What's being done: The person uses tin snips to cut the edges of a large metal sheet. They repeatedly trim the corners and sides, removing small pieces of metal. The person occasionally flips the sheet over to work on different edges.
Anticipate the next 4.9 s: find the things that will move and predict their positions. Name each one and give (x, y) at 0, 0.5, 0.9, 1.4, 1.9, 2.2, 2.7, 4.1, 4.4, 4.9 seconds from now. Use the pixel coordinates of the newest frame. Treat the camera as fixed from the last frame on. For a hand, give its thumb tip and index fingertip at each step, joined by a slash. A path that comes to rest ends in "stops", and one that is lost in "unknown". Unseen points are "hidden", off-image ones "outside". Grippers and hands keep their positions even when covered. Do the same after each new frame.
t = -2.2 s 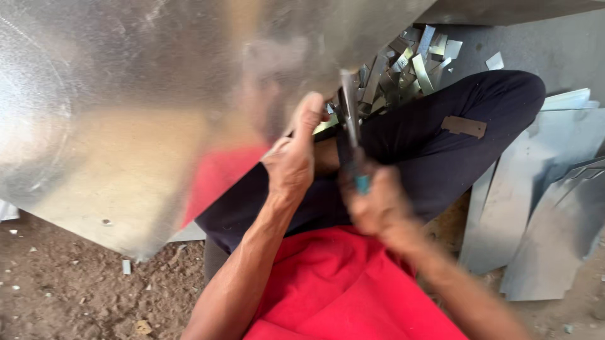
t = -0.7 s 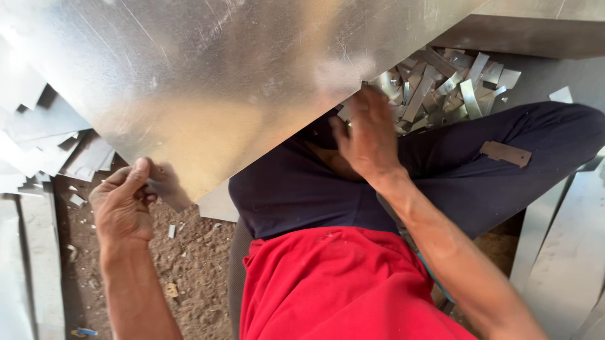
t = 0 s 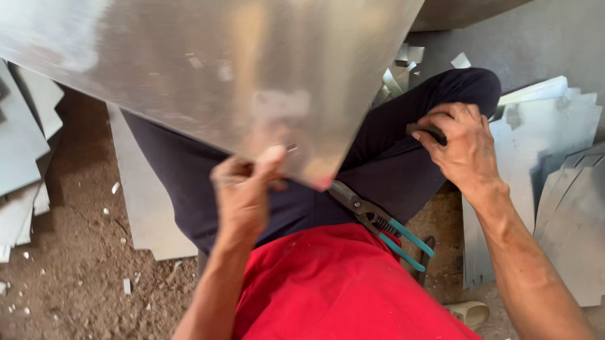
large metal sheet with notched corners: (227, 66) (264, 38) (260, 35) (264, 38) (242, 32) (261, 34) (349, 36) (253, 72) (210, 76) (203, 76)
teal-handled tin snips: (373, 217) (373, 217) (373, 217) (373, 217) (373, 217) (373, 217) (459, 218) (363, 197) (288, 168) (280, 162)
small flat metal marking gauge: (425, 132) (432, 86) (385, 163) (440, 65) (397, 135) (412, 158) stops
left hand: (279, 145)/(274, 157) (355, 120)/(354, 135) (356, 119)/(356, 123) (358, 126)/(359, 141) (349, 133)/(349, 138) (286, 131)/(296, 120) (443, 103)/(436, 101) (186, 109)/(193, 124) (214, 161)/(220, 158) (213, 158)/(218, 160)
right hand: (418, 138)/(424, 127) (428, 86)/(417, 82) (409, 107)/(401, 104) (447, 75)/(450, 67) (418, 124)/(403, 116) (432, 232)/(435, 209) (446, 241)/(439, 236) (392, 230)/(372, 214) (332, 211)/(303, 190) (320, 194)/(310, 190)

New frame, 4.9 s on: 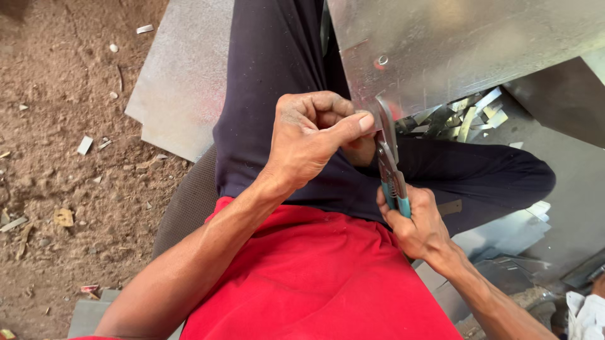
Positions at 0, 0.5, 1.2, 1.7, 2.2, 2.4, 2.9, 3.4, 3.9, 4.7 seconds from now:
large metal sheet with notched corners: (449, 42) (471, 69) (497, 68) (460, 37) (433, 37) (396, 33) (369, 39) (455, 50) (532, 115) (479, 91)
teal-handled tin snips: (389, 162) (549, 144) (552, 179) (459, 205) (410, 204) (389, 198) (357, 147) outside outside outside
left hand: (364, 120)/(359, 124) (396, 145)/(385, 146) (370, 109)/(365, 83) (338, 103)/(344, 94) (389, 129)/(361, 149) (320, 109)/(319, 108) (287, 122)/(295, 95) (435, 131)/(422, 136) (546, 193)/(535, 187) (500, 180)/(494, 173)
right hand: (395, 214)/(382, 202) (413, 215)/(406, 203) (414, 209)/(412, 207) (442, 233)/(432, 227) (436, 219)/(421, 201) (435, 226)/(405, 194) (415, 175)/(402, 162) (446, 255)/(417, 228) (441, 258)/(445, 219) (432, 225)/(429, 218)

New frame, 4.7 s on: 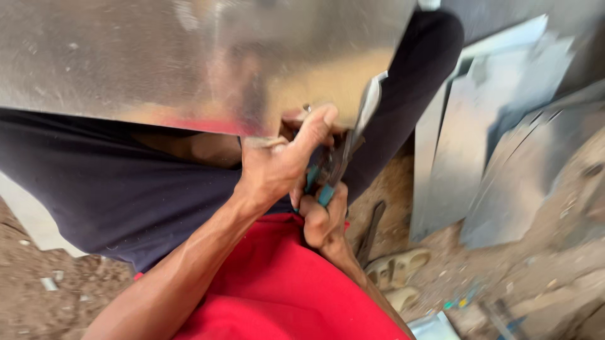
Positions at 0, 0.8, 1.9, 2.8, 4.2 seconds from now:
large metal sheet with notched corners: (213, 57) outside outside outside outside
teal-handled tin snips: (348, 146) (292, 151) (220, 111) (225, 129) (185, 171)
left hand: (321, 123)/(320, 115) (90, 169)/(95, 156) (47, 173)/(59, 155) (44, 173)/(55, 159) (43, 190)/(49, 176)
right hand: (307, 202)/(302, 197) (320, 207)/(300, 184) (261, 161)/(252, 147) (268, 169)/(254, 154) (222, 217)/(213, 206)

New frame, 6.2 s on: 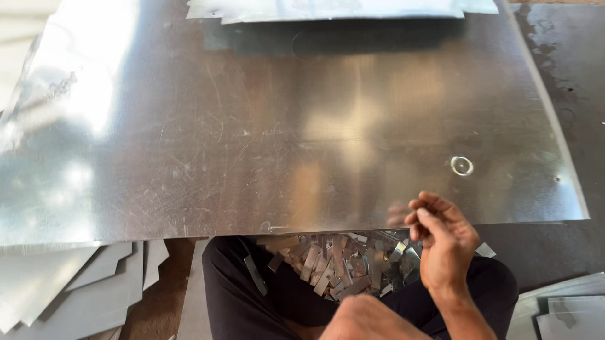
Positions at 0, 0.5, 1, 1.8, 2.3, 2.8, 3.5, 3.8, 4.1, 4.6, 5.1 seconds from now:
large metal sheet with notched corners: (340, 9) (340, 9) outside hidden hidden hidden hidden hidden hidden hidden hidden
large metal sheet with ring mark: (284, 132) (284, 132) (284, 132) (284, 132) (284, 132) (444, 273) (452, 274) (459, 279) (465, 277) (469, 285) (482, 338)
left hand: outside outside/(407, 290) (341, 137)/(316, 97) (312, 219)/(305, 193) (430, 291)/(433, 252) outside/(505, 314) (461, 321)/(532, 318) (475, 323)/(536, 317) (476, 323)/(536, 319) (486, 326)/(541, 319) outside
right hand: (425, 209)/(422, 195) (385, 138)/(383, 117) outside (344, 125)/(351, 103) (563, 266)/(602, 253) outside outside outside outside outside outside

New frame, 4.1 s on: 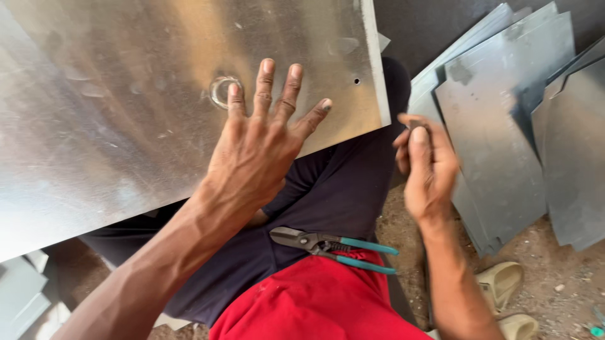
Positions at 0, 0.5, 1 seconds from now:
teal-handled tin snips: (326, 246) (326, 246) (349, 246)
small flat metal marking gauge: (413, 126) (322, 161) (361, 176)
large metal sheet with ring mark: (170, 99) (172, 99) (193, 122)
left hand: (277, 140)/(327, 100) (287, 138)/(329, 97) (338, 192)/(336, 180)
right hand: (420, 139)/(412, 125) (371, 143)/(370, 147) (376, 268)/(373, 240)

